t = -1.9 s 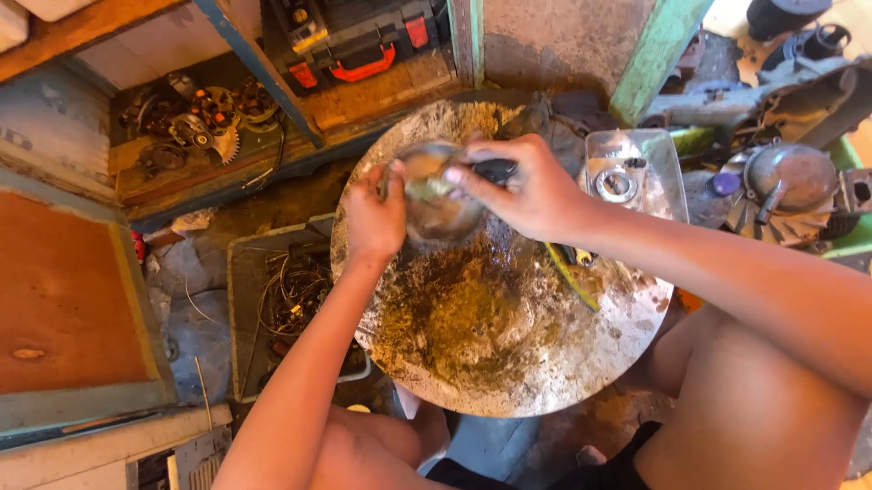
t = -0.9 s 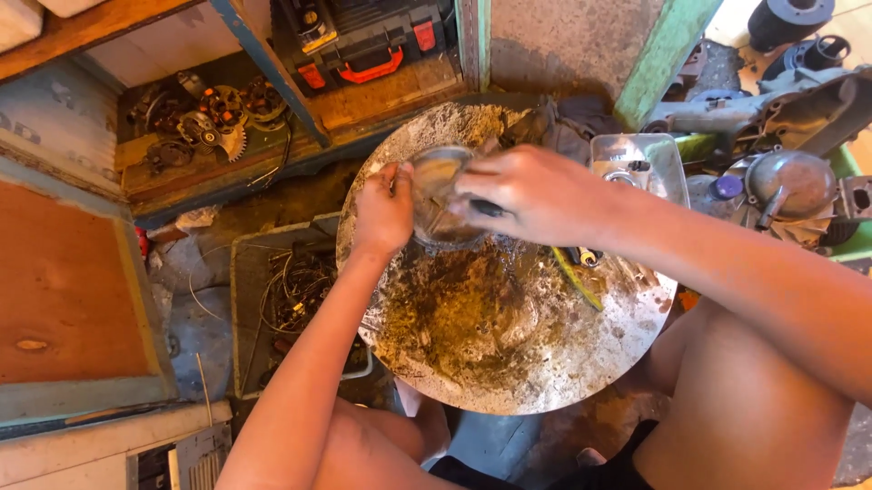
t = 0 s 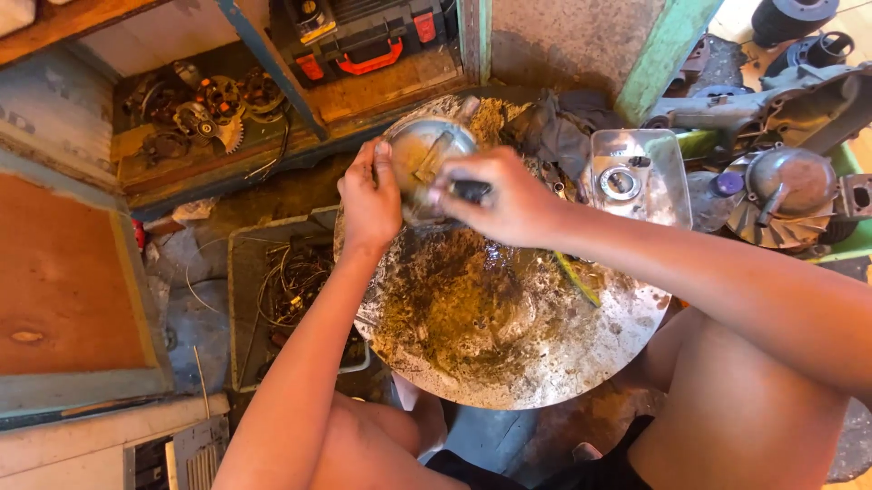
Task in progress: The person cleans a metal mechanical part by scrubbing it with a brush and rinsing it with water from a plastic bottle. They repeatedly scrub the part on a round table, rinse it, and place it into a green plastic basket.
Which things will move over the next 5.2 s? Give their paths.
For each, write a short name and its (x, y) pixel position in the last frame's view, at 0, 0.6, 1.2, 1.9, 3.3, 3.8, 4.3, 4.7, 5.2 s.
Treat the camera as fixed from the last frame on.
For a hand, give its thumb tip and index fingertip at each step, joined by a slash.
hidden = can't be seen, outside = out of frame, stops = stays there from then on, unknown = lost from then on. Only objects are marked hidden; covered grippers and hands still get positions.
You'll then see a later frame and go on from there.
round metal cover with spout: (429, 166) (436, 182) (436, 190) (434, 195) (433, 207) (432, 211) (432, 214) (436, 220) (407, 209)
black-handled paintbrush: (450, 192) (464, 152) (463, 167) (469, 172) (462, 182) (472, 183) (463, 199) (472, 189) (526, 151)
left hand: (384, 144)/(380, 139) (391, 143)/(398, 131) (394, 145)/(405, 136) (395, 153)/(408, 144) (394, 164)/(405, 162) (403, 169)/(408, 166) (405, 171)/(408, 166) (415, 180)/(415, 173) (371, 177)/(382, 183)
right hand: (438, 198)/(435, 200) (458, 160)/(448, 160) (455, 173)/(449, 170) (465, 179)/(459, 183) (459, 191)/(454, 191) (474, 203)/(469, 202) (474, 222)/(460, 211) (472, 213)/(462, 205) (524, 146)/(518, 155)

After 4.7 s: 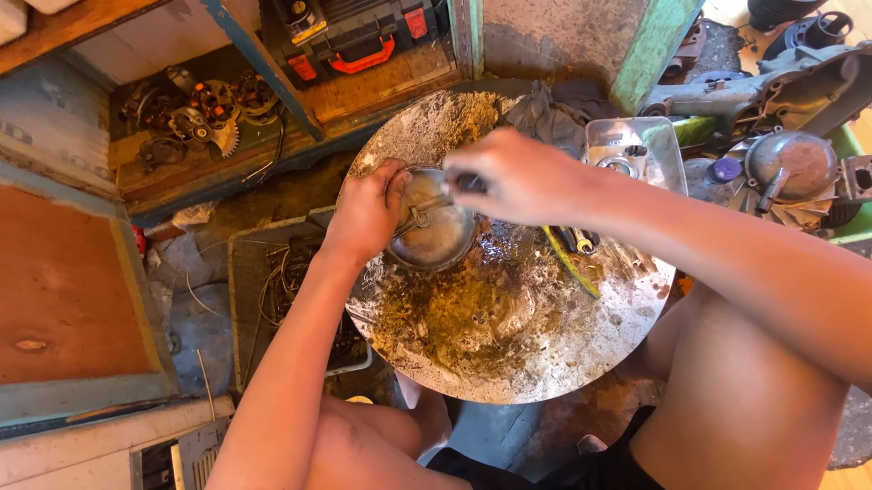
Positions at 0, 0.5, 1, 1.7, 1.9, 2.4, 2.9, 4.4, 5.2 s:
round metal cover with spout: (429, 218) (401, 208) (406, 219) (412, 214) (415, 202) (412, 179) (398, 158) (399, 170) (401, 230)
black-handled paintbrush: (461, 184) (512, 144) (513, 146) (515, 126) (504, 131) (467, 170) (483, 159) (466, 171) (633, 185)
left hand: (407, 178)/(406, 171) (363, 176)/(375, 182) (373, 177)/(377, 198) (378, 173)/(379, 207) (382, 178)/(394, 197) (393, 193)/(369, 191) (393, 201)/(385, 200) (361, 180)/(346, 167) (374, 246)/(370, 203)
right hand: (461, 208)/(452, 200) (511, 139)/(506, 148) (514, 148)/(513, 153) (508, 115)/(514, 130) (500, 121)/(497, 130) (463, 190)/(458, 192) (487, 156)/(487, 163) (459, 176)/(463, 182) (617, 201)/(613, 169)

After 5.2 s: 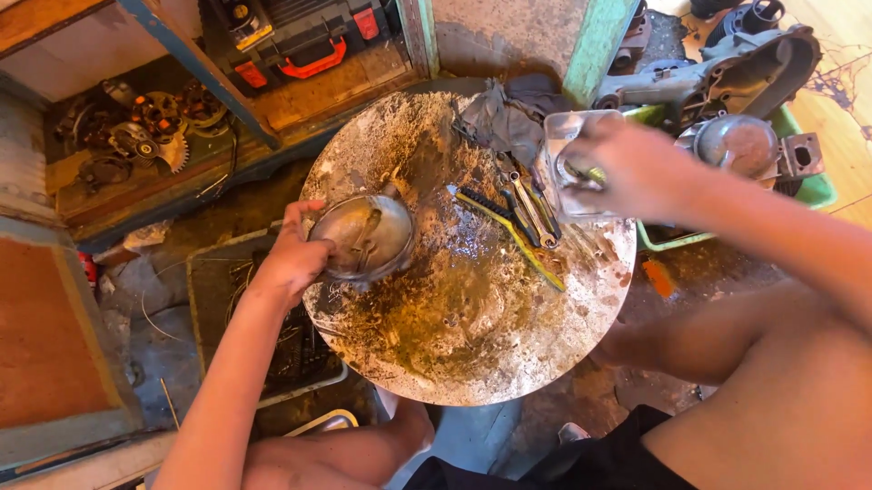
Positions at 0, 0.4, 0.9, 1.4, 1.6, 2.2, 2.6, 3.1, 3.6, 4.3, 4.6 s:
round metal cover with spout: (362, 238) (373, 222) (398, 222) (380, 221) (381, 206) (392, 203) (406, 203) (406, 225) (407, 225) (398, 233) (409, 248)
yellow-handled wire brush: (512, 233) (509, 227) (496, 225) (491, 191) (499, 153) (492, 184) (487, 217) (460, 241) (462, 238) (448, 203) (447, 190)
left hand: (335, 256)/(328, 212) (366, 224)/(365, 228) (382, 267)/(370, 253) (372, 253)/(375, 232) (354, 252)/(380, 235) (379, 261)/(396, 264) (386, 266)/(404, 268) (381, 288)/(398, 286) (398, 280)/(406, 284) (386, 286)/(406, 281) (377, 297)/(390, 298)
right hand: (574, 194)/(569, 162) (519, 266)/(532, 249) (547, 254)/(543, 249) (526, 226)/(523, 200) (528, 191)/(532, 173) (533, 211)/(508, 192) (551, 251)/(549, 256) (513, 247)/(512, 252) (519, 235)/(512, 253) (489, 229)/(482, 226) (510, 209)/(479, 206)

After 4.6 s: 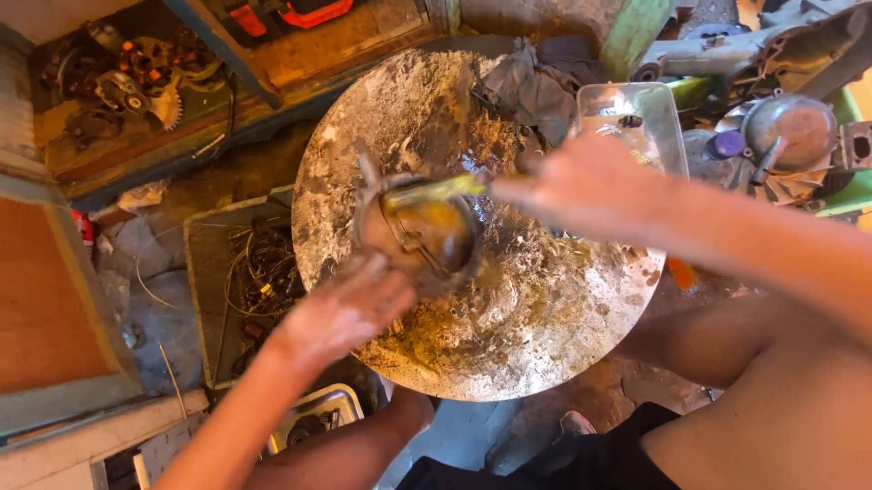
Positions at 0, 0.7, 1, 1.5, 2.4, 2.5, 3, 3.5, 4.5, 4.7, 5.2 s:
round metal cover with spout: (417, 234) (424, 230) (407, 217) (418, 185) (421, 205) (399, 203) (379, 175) (371, 166) (357, 168) (361, 163) (372, 167)
yellow-handled wire brush: (467, 185) (501, 257) (485, 265) (467, 65) (467, 77) (474, 148) (457, 181) (430, 227) (435, 190) (425, 238) (424, 244)
left hand: (380, 286)/(393, 288) (407, 286)/(426, 288) (389, 283)/(412, 279) (413, 262)/(429, 264) (386, 182)/(384, 177) (363, 174)/(342, 165) (351, 194)/(333, 161) (337, 177)/(316, 139) (328, 182)/(311, 145) (322, 174)/(296, 130) (343, 174)/(324, 137)
right hand: (535, 199)/(499, 193) (551, 260)/(540, 247) (521, 268)/(515, 232) (478, 160)/(506, 131) (508, 119)/(521, 99) (527, 186)/(508, 147) (527, 223)/(526, 231) (478, 256)/(485, 266) (480, 248)/(479, 236) (464, 259)/(458, 247) (453, 256)/(450, 256)

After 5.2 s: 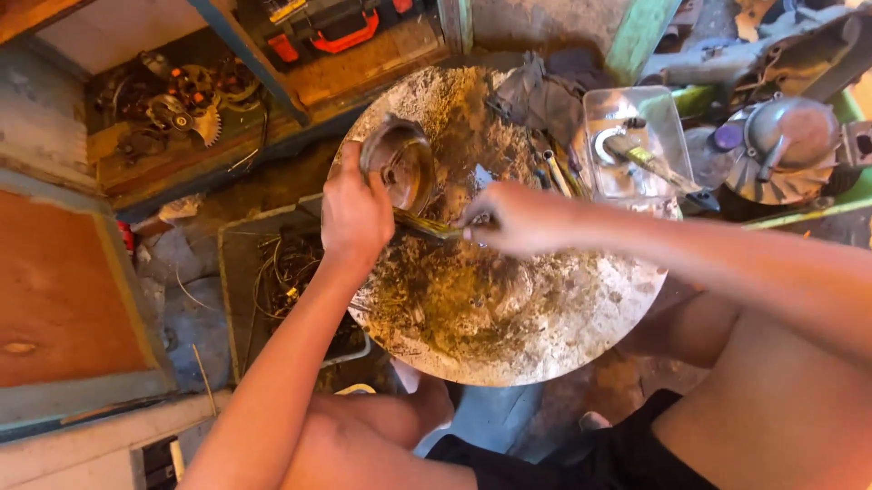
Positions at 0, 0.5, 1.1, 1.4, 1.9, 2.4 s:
round metal cover with spout: (398, 166) (393, 157) (409, 189) (405, 177) (417, 217) (409, 215)
yellow-handled wire brush: (446, 233) (468, 139) (461, 171) (455, 154) (465, 178) (471, 212)
left hand: (373, 172)/(356, 140) (359, 166)/(342, 146) (382, 190)/(381, 194) (385, 182)/(393, 198) (393, 213)/(374, 213) (390, 197)/(372, 181)
right hand: (472, 242)/(469, 245) (528, 175)/(516, 161) (516, 206)/(496, 196) (500, 183)/(481, 180) (533, 198)/(517, 205) (530, 244)/(526, 245)

